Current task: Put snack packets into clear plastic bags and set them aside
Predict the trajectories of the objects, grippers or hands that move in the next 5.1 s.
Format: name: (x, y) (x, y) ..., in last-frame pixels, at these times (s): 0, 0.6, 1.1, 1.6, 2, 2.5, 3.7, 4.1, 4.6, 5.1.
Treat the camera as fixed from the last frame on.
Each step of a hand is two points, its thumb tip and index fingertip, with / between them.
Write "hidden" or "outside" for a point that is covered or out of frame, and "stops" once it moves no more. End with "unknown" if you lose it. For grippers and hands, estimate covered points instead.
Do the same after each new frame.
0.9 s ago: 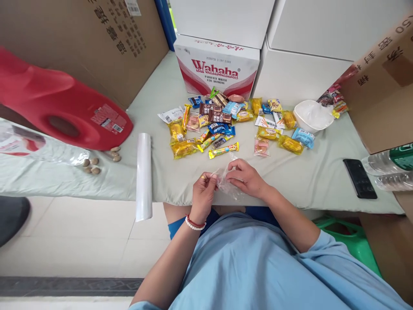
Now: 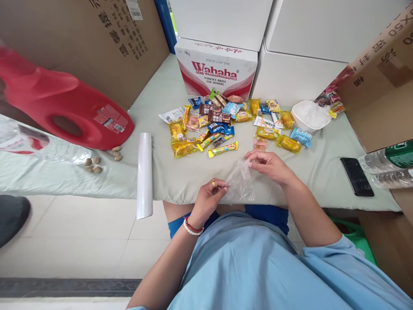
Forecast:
clear plastic bag: (241, 181) (242, 178) (240, 176) (246, 173) (247, 175) (247, 174) (246, 175) (248, 173) stops
left hand: (231, 188)/(229, 187) (214, 181)/(212, 184) (219, 179)/(217, 178) (211, 170)/(218, 175) (224, 180)/(218, 175) (224, 179)/(220, 180) (228, 183)/(227, 186) (225, 179)/(225, 184) (222, 174)/(221, 179) (222, 173)/(221, 177)
right hand: (245, 165)/(246, 164) (260, 145)/(263, 148) (253, 153)/(250, 153) (225, 184)/(225, 180) (220, 192)/(224, 180) (229, 180)/(228, 181) (228, 180)/(229, 185) (228, 177)/(229, 182) (240, 192)/(236, 184) (236, 188)/(234, 191)

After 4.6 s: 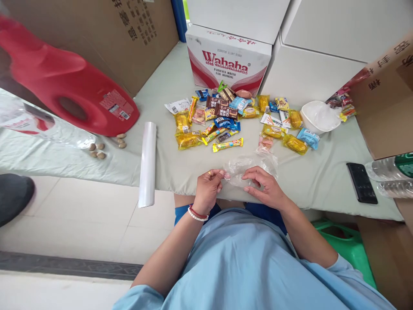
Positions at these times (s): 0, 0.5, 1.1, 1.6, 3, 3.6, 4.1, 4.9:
clear plastic bag: (250, 169) (252, 168) (251, 171) (252, 171) (259, 175) (246, 178) (236, 167) (246, 166)
left hand: (227, 169)/(225, 175) (226, 169)/(224, 172) (226, 165)/(224, 169) (227, 185)/(222, 186) (236, 174)/(234, 185) (227, 175)/(219, 178) (203, 150)/(203, 147) (227, 177)/(228, 164)
right hand: (244, 189)/(240, 181) (240, 185)/(237, 187) (236, 189)/(235, 189) (237, 185)/(236, 186) (241, 180)/(242, 182) (254, 172)/(259, 173) (267, 159)/(271, 159) (268, 146)/(273, 146)

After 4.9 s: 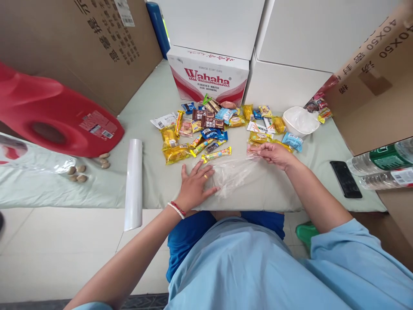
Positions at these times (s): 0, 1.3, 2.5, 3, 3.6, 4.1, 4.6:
clear plastic bag: (236, 175) (236, 181) (234, 188) (235, 187) (222, 193) stops
bunch of yellow and dark snack bars: (216, 152) (216, 152) (216, 152) (216, 152) (209, 148) (201, 148) (236, 154)
left hand: (218, 187)/(218, 174) (212, 194)/(199, 194) (198, 185)/(204, 186) (216, 179)/(216, 170) (216, 187)/(217, 173) (216, 187)/(216, 173) (217, 173)/(219, 162)
right hand: (254, 154)/(260, 153) (274, 180)/(271, 184) (261, 194)/(250, 196) (211, 197)/(212, 201) (219, 146)/(215, 145) (206, 149)/(202, 144) (239, 163)/(240, 158)

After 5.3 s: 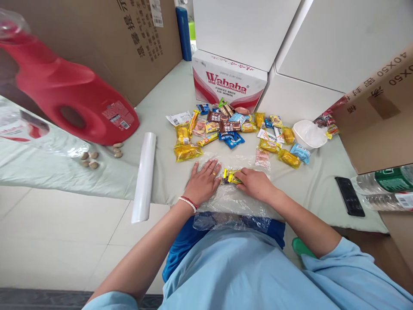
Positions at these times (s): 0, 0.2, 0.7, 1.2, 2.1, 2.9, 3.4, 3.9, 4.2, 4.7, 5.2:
clear plastic bag: (234, 195) (234, 195) (234, 195) (234, 195) (234, 195) (238, 174) (242, 174) (232, 178) (226, 178) (234, 179) (245, 180)
bunch of yellow and dark snack bars: (232, 177) (230, 177) (230, 178) (230, 181) (237, 182) (237, 182) (240, 182) (232, 182) (227, 181) (228, 179) (235, 180)
left hand: (220, 178)/(223, 165) (221, 179)/(222, 165) (221, 178)/(222, 165) (219, 179)/(222, 166) (206, 202)/(217, 188) (207, 169)/(204, 173) (233, 192)/(239, 184) (233, 184)/(233, 181) (203, 178)/(208, 172) (224, 173)/(221, 179) (238, 189)/(241, 182)
right hand: (238, 186)/(236, 178) (237, 180)/(232, 173) (236, 185)/(236, 176) (233, 190)/(234, 178) (251, 198)/(247, 189) (263, 177)/(265, 183) (248, 158)/(246, 152) (239, 175)/(233, 176) (242, 187)/(229, 186) (238, 187)/(232, 189) (255, 179)/(256, 171)

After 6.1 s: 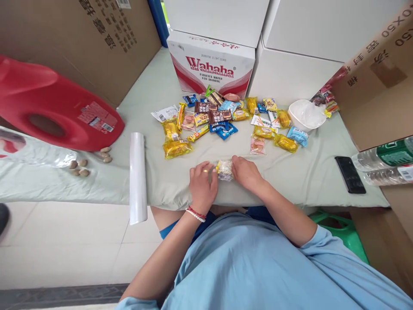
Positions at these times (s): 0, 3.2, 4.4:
clear plastic bag: hidden (327, 99) (219, 178)
left hand: (214, 172)/(215, 165) (201, 181)/(204, 177) (221, 178)/(217, 187)
right hand: (234, 165)/(232, 166) (328, 103)/(330, 104) (226, 197)/(222, 189)

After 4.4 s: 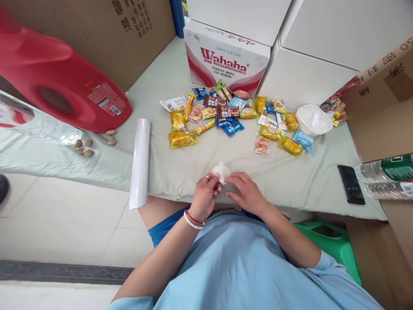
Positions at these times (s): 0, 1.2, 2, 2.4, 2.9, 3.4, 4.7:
clear plastic bag: (221, 172) (230, 176) (235, 189) (238, 179) (234, 178) (235, 183) (240, 177)
left hand: (223, 173)/(218, 181) (231, 186)/(226, 189) (235, 178)/(232, 188) (239, 181)/(233, 186) (226, 174)/(224, 182) (219, 170)/(217, 179) (224, 179)/(226, 179)
right hand: (226, 192)/(223, 184) (237, 176)/(237, 177) (248, 172)/(248, 175) (244, 174)/(244, 175) (247, 175)/(247, 177) (256, 173)/(257, 174) (255, 166)/(259, 166)

